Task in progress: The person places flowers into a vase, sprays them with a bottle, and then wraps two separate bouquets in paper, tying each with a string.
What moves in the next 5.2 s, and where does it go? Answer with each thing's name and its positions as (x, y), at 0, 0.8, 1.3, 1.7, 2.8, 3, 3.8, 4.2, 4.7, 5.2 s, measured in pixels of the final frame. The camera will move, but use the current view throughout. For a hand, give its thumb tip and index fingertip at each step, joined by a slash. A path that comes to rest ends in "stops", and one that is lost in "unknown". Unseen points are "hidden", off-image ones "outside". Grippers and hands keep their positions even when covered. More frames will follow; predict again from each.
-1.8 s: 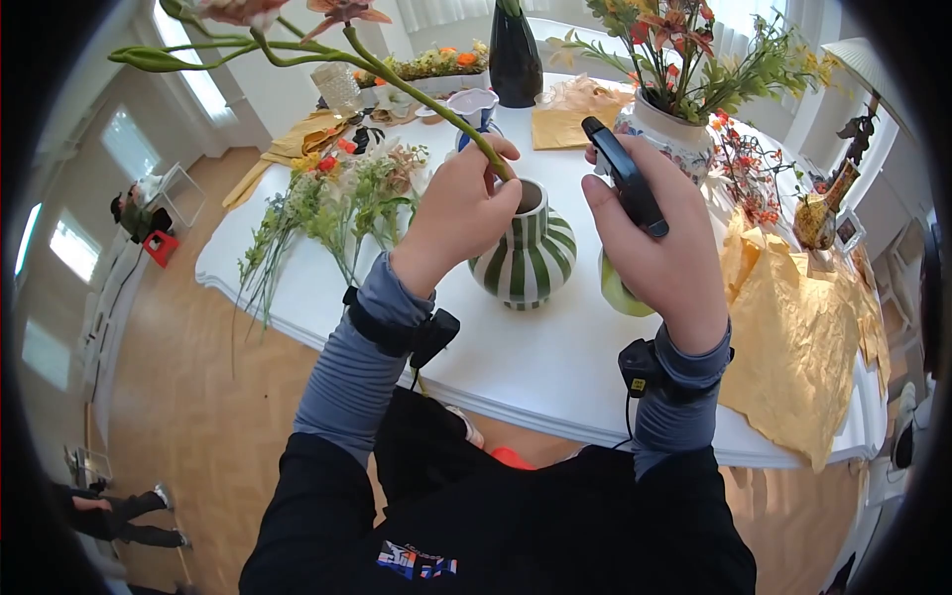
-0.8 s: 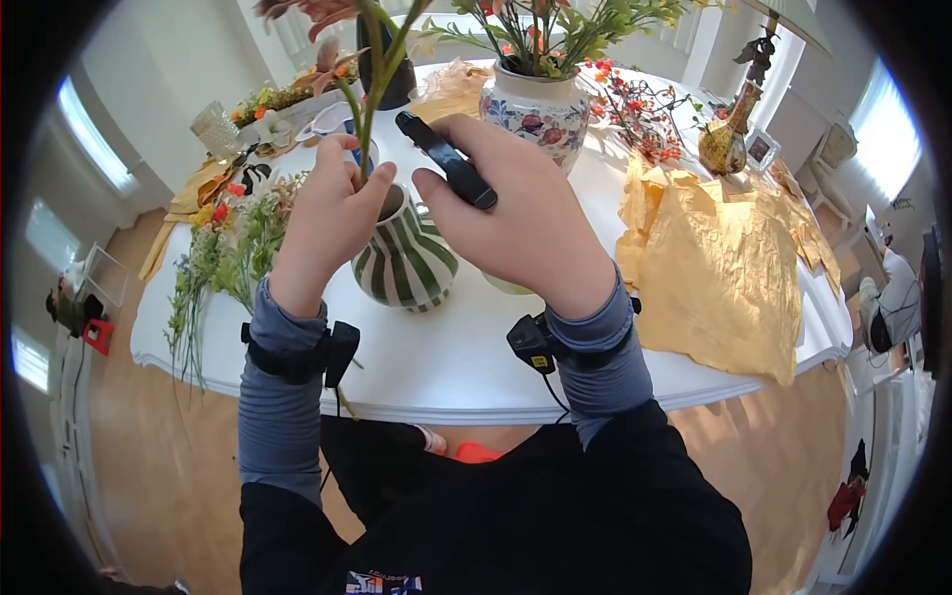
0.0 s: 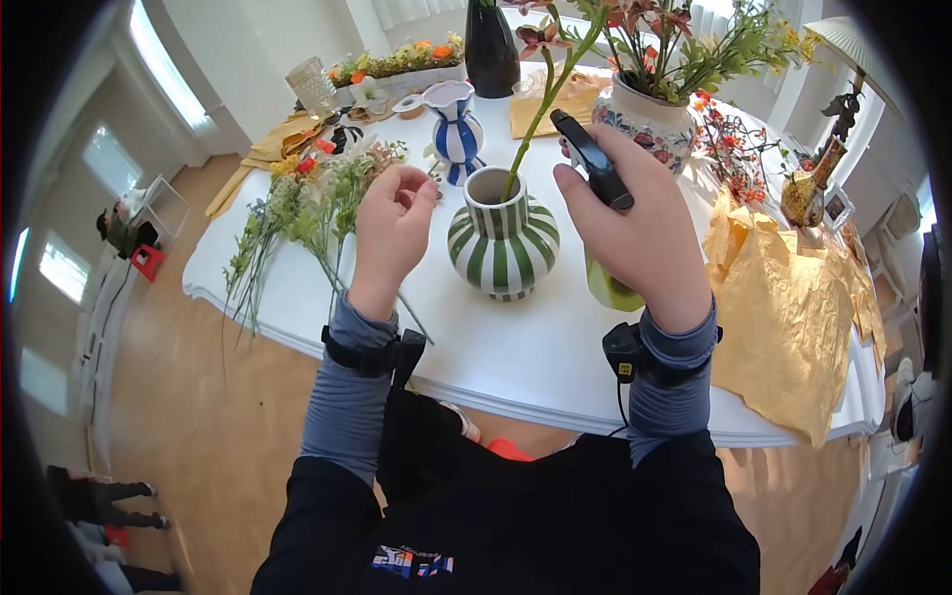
green spray bottle with black trigger: (613, 250) (571, 256) (571, 254) (566, 255) (584, 251) (590, 253) (589, 253) (583, 257) (576, 263) (613, 250)
forked pink orchid stem with buds: hidden (385, 276) (385, 276) (385, 276) (381, 260) (344, 221) (313, 194) (287, 205) (336, 192) (340, 94)
leafy white daisy stem: hidden (316, 234) (316, 215) (307, 215) hidden hidden hidden hidden hidden hidden
left hand: (434, 188)/(429, 186) (384, 288)/(382, 282) (346, 285)/(354, 274) (340, 289)/(345, 273) (383, 274)/(389, 267) (345, 250)/(357, 233) (314, 219)/(337, 196) (286, 229)/(313, 194) (341, 214)/(362, 199) (365, 130)/(379, 116)
right hand: (562, 176)/(581, 140) (527, 189)/(537, 159) (527, 188)/(536, 155) (523, 188)/(530, 161) (536, 194)/(545, 166) (541, 195)/(549, 162) (545, 195)/(555, 161) unknown

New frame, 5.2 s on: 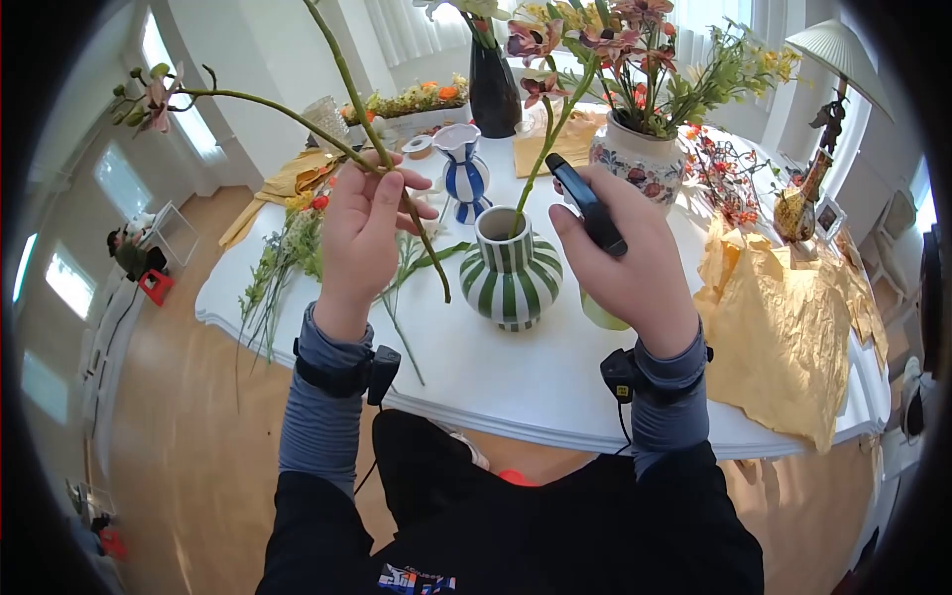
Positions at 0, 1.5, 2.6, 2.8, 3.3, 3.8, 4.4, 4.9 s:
green spray bottle with black trigger: (607, 275) (608, 273) (597, 275) (596, 277) (586, 278) (586, 279) (579, 280) (561, 286)
forked pink orchid stem with buds: (372, 141) (509, 124) (486, 140) stops
large white lily stem: hidden (379, 259) (387, 282) (386, 280) (367, 256) (309, 207) (345, 223) (319, 151)
left hand: (390, 174)/(401, 161) (511, 209)/(501, 211) (401, 322)/(385, 316) (400, 321)/(388, 309) (376, 305)/(379, 288) (326, 259)/(333, 239) (361, 281)/(379, 259) (365, 233)/(383, 212)
right hand: (564, 213)/(572, 189) (566, 207)/(578, 183) (552, 213)/(562, 191) (551, 215)/(561, 192) (543, 217)/(552, 191) (543, 217)/(554, 192) (536, 221)/(548, 195) (517, 232)/(525, 208)

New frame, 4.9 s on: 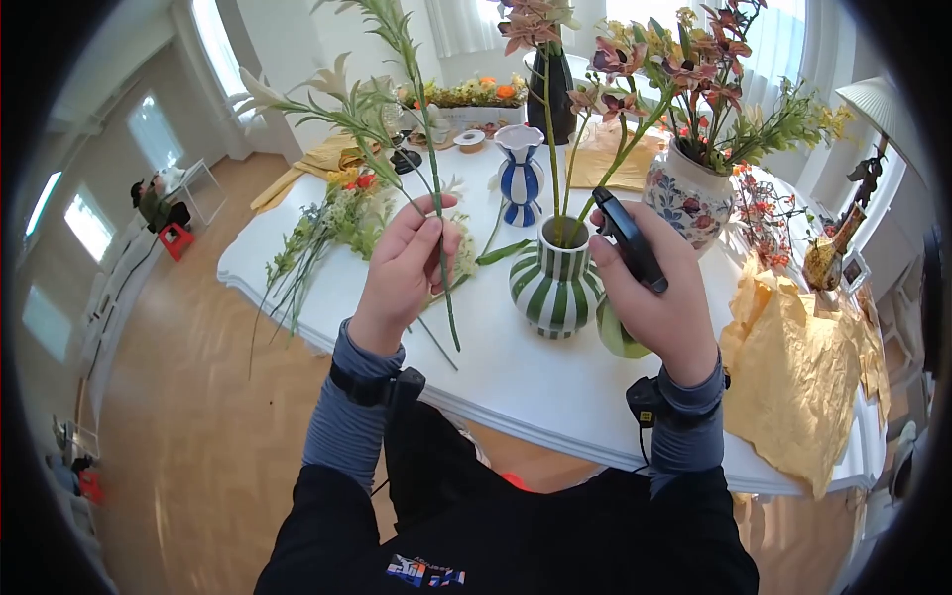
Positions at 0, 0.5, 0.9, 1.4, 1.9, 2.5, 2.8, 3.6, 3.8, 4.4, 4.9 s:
green spray bottle with black trigger: (631, 303) (670, 288) (682, 288) (681, 289) (676, 288) (649, 288) (644, 294) (617, 295) (625, 307) (611, 312) (632, 301)
large white lily stem: (416, 126) (529, 59) (576, 57) (577, 47) (584, 126) (604, 134) (574, 128) (702, 165) stops
white flower with long broad leaf: (488, 256) (488, 256) (488, 256) (488, 256) (488, 256) (488, 256) (488, 256) (488, 256) (488, 256) (420, 225) (419, 172)
left hand: (433, 220)/(453, 201) (542, 129)/(551, 124) (569, 137)/(568, 138) (577, 123)/(572, 122) (575, 199)/(563, 207) (583, 197)/(572, 193) (562, 186)/(553, 199) (491, 257)/(485, 245) (421, 303)/(415, 294) (419, 303)/(420, 300) (424, 287)/(429, 272)
right hand: (598, 245)/(606, 224) (651, 220)/(662, 199) (663, 219)/(675, 199) (660, 219)/(669, 199) (653, 216)/(665, 200) (623, 219)/(632, 199) (616, 225)/(625, 212) (593, 230)/(603, 212) (596, 244)/(600, 229) (574, 261)/(582, 242) (598, 236)/(607, 209)

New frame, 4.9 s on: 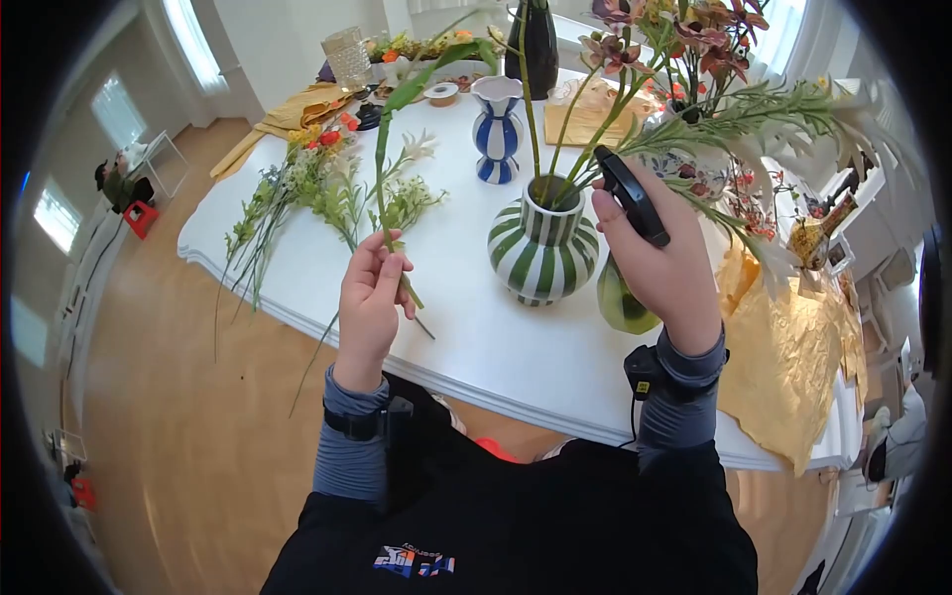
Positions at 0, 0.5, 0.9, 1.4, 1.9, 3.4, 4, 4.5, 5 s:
green spray bottle with black trigger: (634, 275) (656, 272) (669, 268) (667, 269) (668, 268) (652, 279) (644, 279) (646, 283) (659, 286)
white flower with long broad leaf: (390, 119) (335, 116) (332, 28) outside (558, 55) (706, 168) stops
leafy white daisy stem: (399, 211) (399, 211) (399, 211) (399, 211) (399, 211) (399, 211) (399, 211) (397, 257) (402, 255)
left hand: (393, 254)/(399, 237) (431, 228)/(422, 197) (491, 146)/(499, 143) (565, 141)/(561, 137) (564, 181)/(555, 175) (384, 268)/(368, 270) (382, 283)/(366, 275) (344, 320)/(339, 315) (345, 318)/(341, 319)
right hand: (599, 201)/(607, 170) (626, 193)/(637, 167) (645, 195)/(645, 171) (637, 196)/(645, 167) (637, 195)/(649, 158) (625, 193)/(632, 190) (618, 194)/(626, 189) (615, 196)/(627, 193) (623, 204)/(631, 206)

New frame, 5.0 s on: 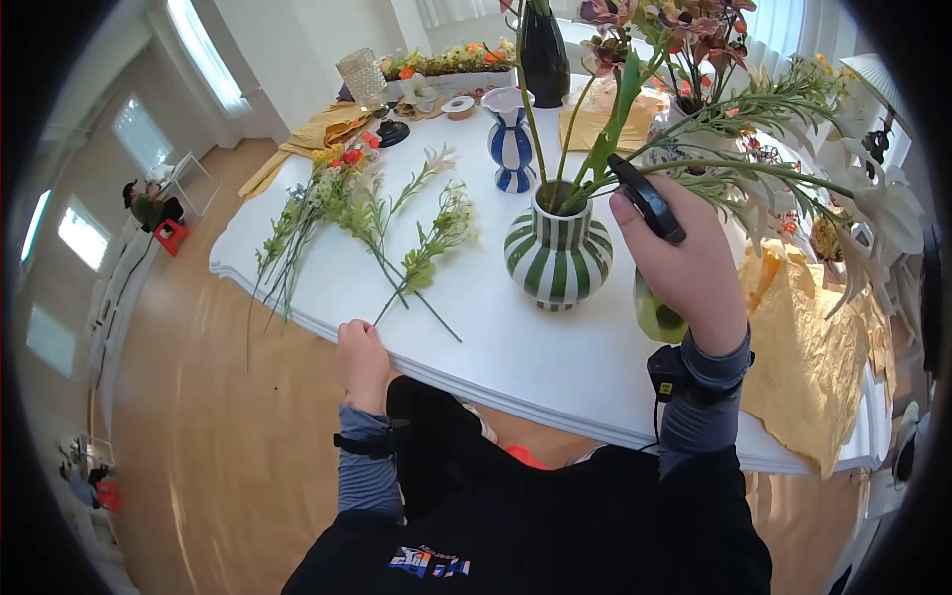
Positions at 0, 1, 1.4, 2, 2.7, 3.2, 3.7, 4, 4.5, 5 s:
green spray bottle with black trigger: (663, 283) (678, 276) (683, 261) (680, 277) (668, 273) stops
leafy white daisy stem: (421, 265) outside outside (647, 102) stops
slender pale lily stem: (382, 238) (382, 238) (382, 238) (382, 238) (382, 238) (403, 244) (405, 247) (395, 243) stops
feathery green sprig: (361, 216) (361, 216) (361, 216) (361, 216) (361, 216) (382, 202) (383, 215) (381, 209) (381, 212) (374, 208)
left hand: (372, 327)/(368, 328) (439, 70)/(454, 65) (555, 124)/(551, 122) (555, 188)/(551, 184) (402, 271)/(383, 261) (412, 280)/(398, 259) (413, 279)/(402, 283) (403, 274)/(407, 280) (404, 275)/(396, 265) (398, 286)/(396, 261)
right hand: (620, 203)/(631, 205) (647, 210)/(656, 225) (656, 210)/(663, 230) (645, 196)/(653, 205) (635, 189)/(648, 193) (633, 190)/(645, 195) stops

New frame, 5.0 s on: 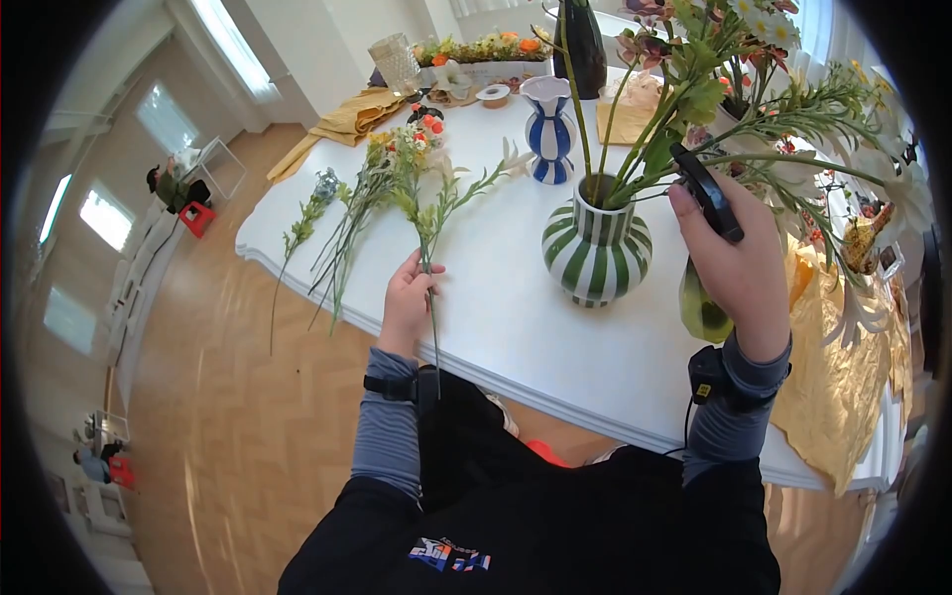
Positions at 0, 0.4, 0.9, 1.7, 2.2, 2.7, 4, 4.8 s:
green spray bottle with black trigger: (710, 283) (710, 281) (710, 282) (718, 283) (721, 285) (718, 288) (725, 335) (619, 373)
slender pale lily stem: (430, 234) (438, 235) (429, 228) (445, 206) (452, 189) (458, 212) (493, 186) (438, 163)
feathery green sprig: (408, 193) (419, 195) (409, 188) (429, 182) (434, 154) (426, 164) (450, 142) (364, 127)
left hand: (430, 274)/(429, 248) (438, 272)/(430, 251) (429, 269)/(420, 247) (444, 233)/(439, 220) (449, 194)/(451, 199) (458, 218)/(446, 217) (494, 223)/(489, 210) (418, 212)/(418, 198)
right hand: (677, 193)/(693, 192) (677, 192)/(695, 197) (678, 195)/(691, 193) (683, 203)/(688, 199) (683, 208)/(689, 203) (682, 208)/(688, 204) (677, 276)/(684, 239) (541, 347)/(528, 318)

